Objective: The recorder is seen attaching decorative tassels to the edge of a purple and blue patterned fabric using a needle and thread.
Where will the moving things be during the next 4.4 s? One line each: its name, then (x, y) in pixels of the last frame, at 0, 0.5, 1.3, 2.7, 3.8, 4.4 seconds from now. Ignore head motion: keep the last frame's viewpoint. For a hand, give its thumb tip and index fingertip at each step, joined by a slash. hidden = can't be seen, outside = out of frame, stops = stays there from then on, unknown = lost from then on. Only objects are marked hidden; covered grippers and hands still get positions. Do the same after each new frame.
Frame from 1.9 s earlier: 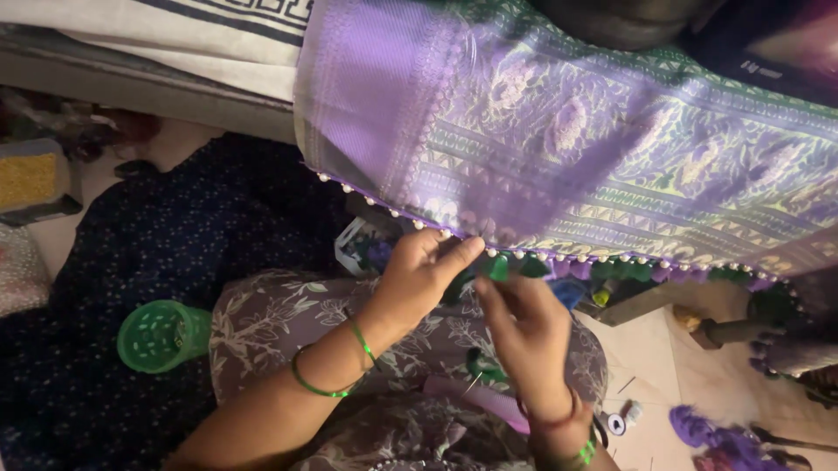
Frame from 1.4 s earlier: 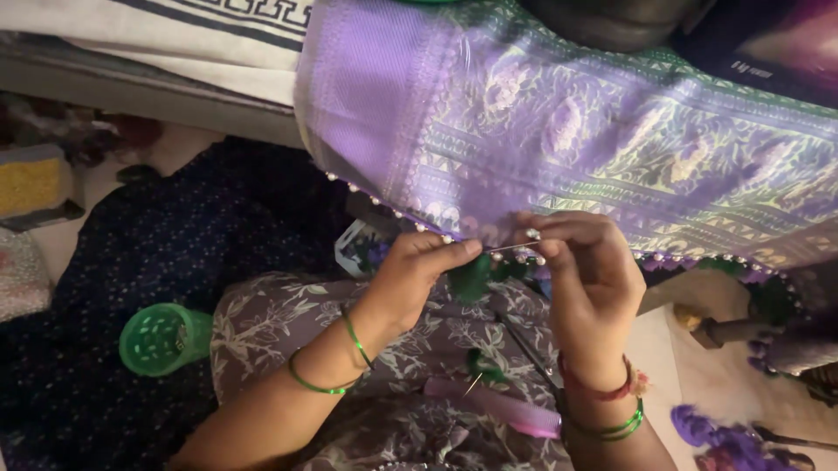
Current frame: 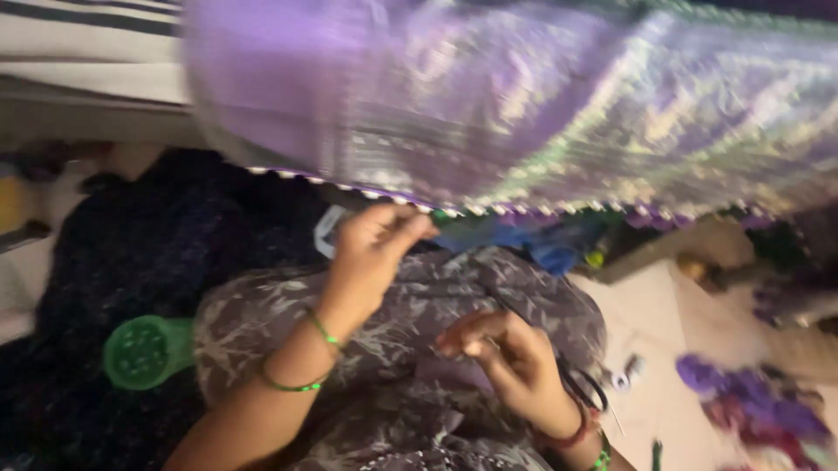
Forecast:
purple patterned fabric with beaded edge: (504, 111) (534, 143) (497, 136) (540, 101) (525, 107) (523, 100)
green thread tassel: (472, 335) (472, 335) (473, 332) (458, 313) (423, 280) (423, 295)
left hand: (424, 223)/(430, 223) (400, 205)/(389, 175) (462, 337)/(465, 337) (397, 220)/(398, 186) (425, 262)/(432, 268) (431, 241)/(431, 253)
right hand: (477, 341)/(469, 342) (702, 379)/(709, 378) (669, 361)/(674, 354) (465, 292)/(463, 283) (484, 244)/(439, 227) (419, 261)/(412, 273)

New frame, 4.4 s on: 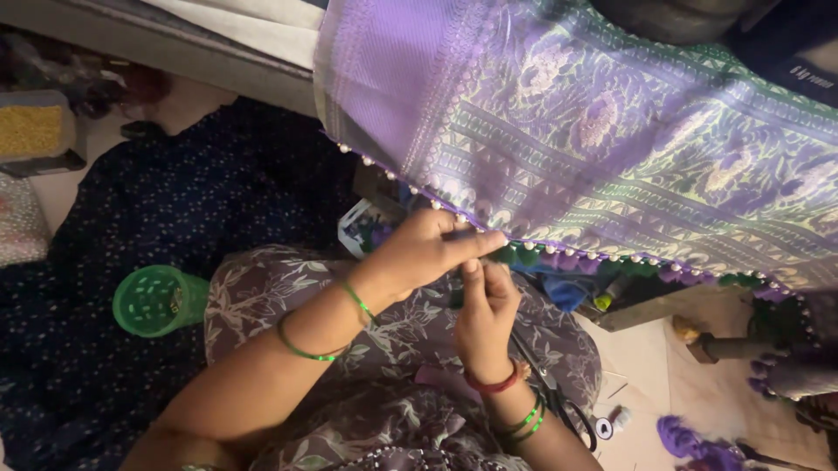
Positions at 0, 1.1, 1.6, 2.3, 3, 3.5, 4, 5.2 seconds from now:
purple patterned fabric with beaded edge: (583, 141) (578, 147) (583, 141) (590, 142) (578, 146) (563, 148) (549, 144) (551, 154)
green thread tassel: (460, 296) (508, 268) (507, 263) (506, 252) (488, 278) (485, 235) hidden (501, 274)
left hand: (494, 243)/(486, 256) (480, 268)/(482, 276) (481, 264)/(465, 263) (489, 277)/(491, 277) (479, 264)/(486, 266) (452, 242)/(451, 221) (487, 228)/(477, 223) (475, 264)/(480, 274)
right hand: (471, 261)/(459, 271) (506, 267)/(510, 259) (501, 263)/(507, 240) (573, 253)/(592, 251) (661, 373)/(662, 365) unknown

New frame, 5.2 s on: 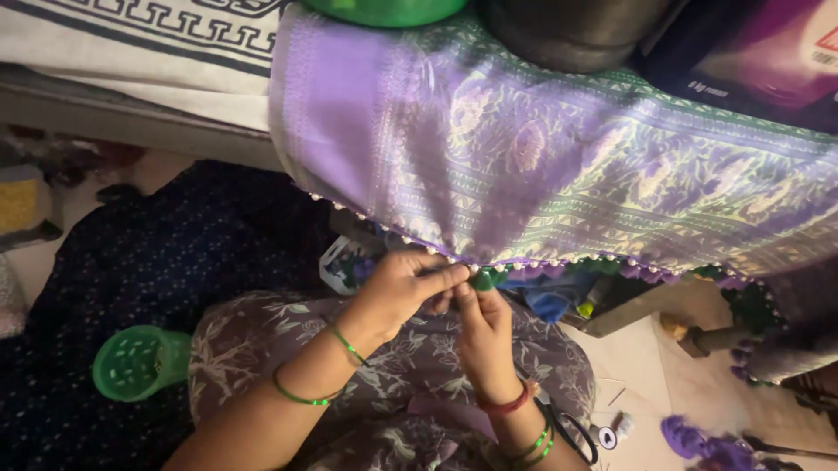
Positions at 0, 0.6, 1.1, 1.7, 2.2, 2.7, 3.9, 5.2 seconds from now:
purple patterned fabric with beaded edge: (526, 164) (526, 163) (535, 161) (546, 154) (531, 151) (524, 142) (542, 157) (537, 155)
green thread tassel: (483, 279) hidden hidden hidden (472, 258) (477, 251) (474, 269) (480, 268)
left hand: (461, 273)/(468, 282) (465, 265)/(470, 260) (465, 264)/(468, 258) (461, 260)/(465, 258) (452, 246)/(465, 248) (453, 246)/(467, 248) (456, 249)/(468, 252) (460, 256)/(473, 259)
right hand: (464, 285)/(447, 290) (513, 144)/(515, 126) (497, 241)/(493, 243) (458, 163)/(468, 145) (481, 296)/(477, 288) (478, 300)/(476, 299) (611, 336)/(607, 338) (467, 320)/(474, 298)

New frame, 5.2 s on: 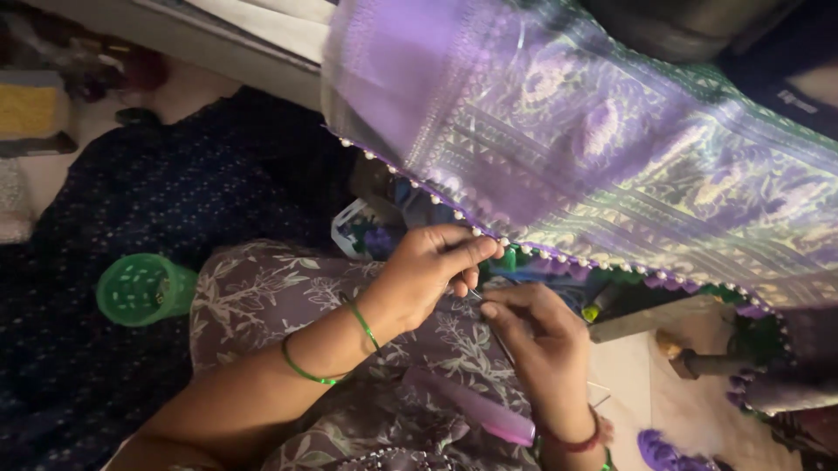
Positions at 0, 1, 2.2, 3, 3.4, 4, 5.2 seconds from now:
purple patterned fabric with beaded edge: (587, 150) (603, 151) (584, 145) (574, 139) (581, 142) (587, 155) (581, 145)
left hand: (487, 244)/(499, 250) (472, 237)/(473, 231) (473, 246)/(480, 247) (468, 248)/(469, 249) (465, 249)/(463, 240) (470, 252)/(468, 237) (463, 241)/(454, 234)
right hand: (485, 311)/(497, 290) (476, 210)/(460, 200) (498, 265)/(505, 255) (493, 283)/(497, 258) (500, 282)/(485, 264) (477, 232)/(474, 219) (488, 246)/(488, 245)

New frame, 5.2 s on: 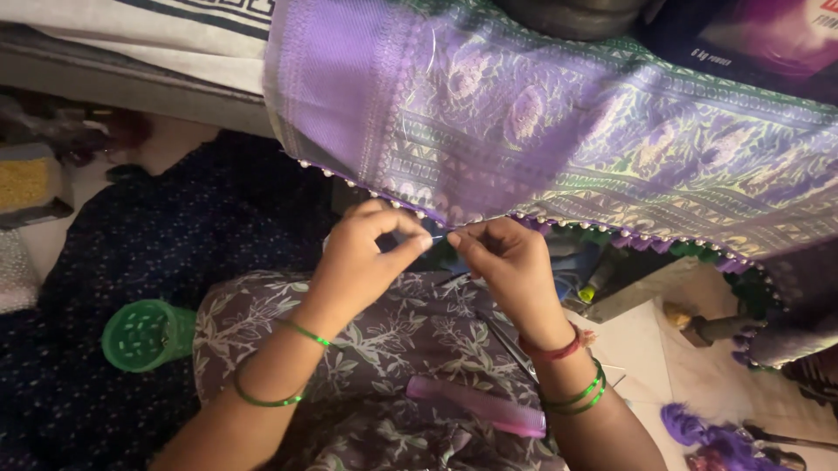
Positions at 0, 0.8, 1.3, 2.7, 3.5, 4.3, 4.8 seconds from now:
left hand: (427, 239)/(419, 234) (433, 233)/(433, 223) (449, 249)/(440, 248) (451, 249)/(448, 245) (458, 266)/(452, 261) (432, 265)/(433, 256) (429, 242)/(419, 246)
right hand: (457, 241)/(458, 241) (457, 241)/(462, 238) (456, 238)/(463, 234) (473, 246)/(468, 233) (484, 226)/(487, 219) (477, 264)/(470, 253) (484, 263)/(460, 251)

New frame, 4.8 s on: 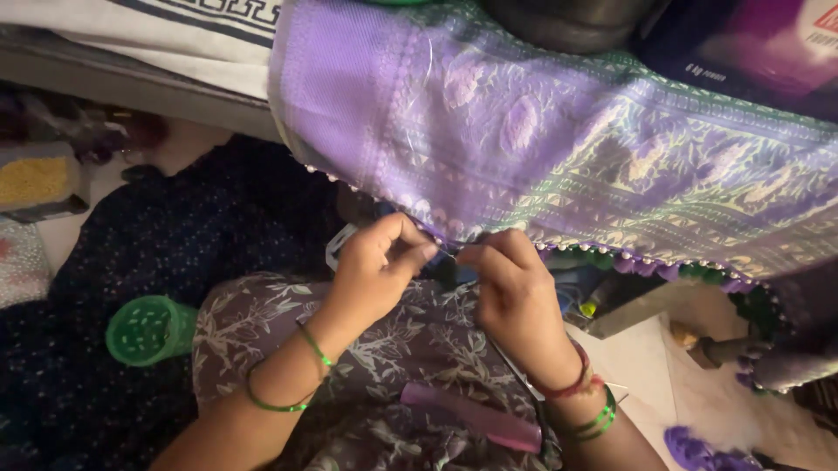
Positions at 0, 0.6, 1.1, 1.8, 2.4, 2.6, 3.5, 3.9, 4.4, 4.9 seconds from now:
purple patterned fabric with beaded edge: (524, 141) (518, 137) (538, 140) (552, 134) (537, 135) (529, 138) (514, 161) (514, 161) (514, 161) (507, 133)
green thread tassel: hidden hidden hidden hidden (461, 270) (462, 264) (464, 241) (449, 230) (445, 228) (456, 220)
black-handled scissors: (521, 379) (521, 379) (521, 379) (521, 379) hidden hidden (560, 397) (555, 406) (500, 331) (535, 335)
left hand: (432, 246)/(422, 250) (455, 258)/(463, 247) (445, 240)/(444, 238) (463, 257)/(458, 250) (432, 231)/(430, 235) (431, 242)/(427, 242) (448, 260)/(445, 258) (435, 231)/(431, 228) (411, 233)/(397, 241) (442, 212)/(449, 203)
right hand: (486, 269)/(462, 256) (489, 268)/(481, 255) (465, 241)/(467, 224) (475, 278)/(476, 244) (481, 252)/(491, 254) (478, 259)/(484, 259) (582, 457)/(588, 427) (561, 442)/(556, 426) (513, 395)/(521, 389) (540, 397)/(549, 385)

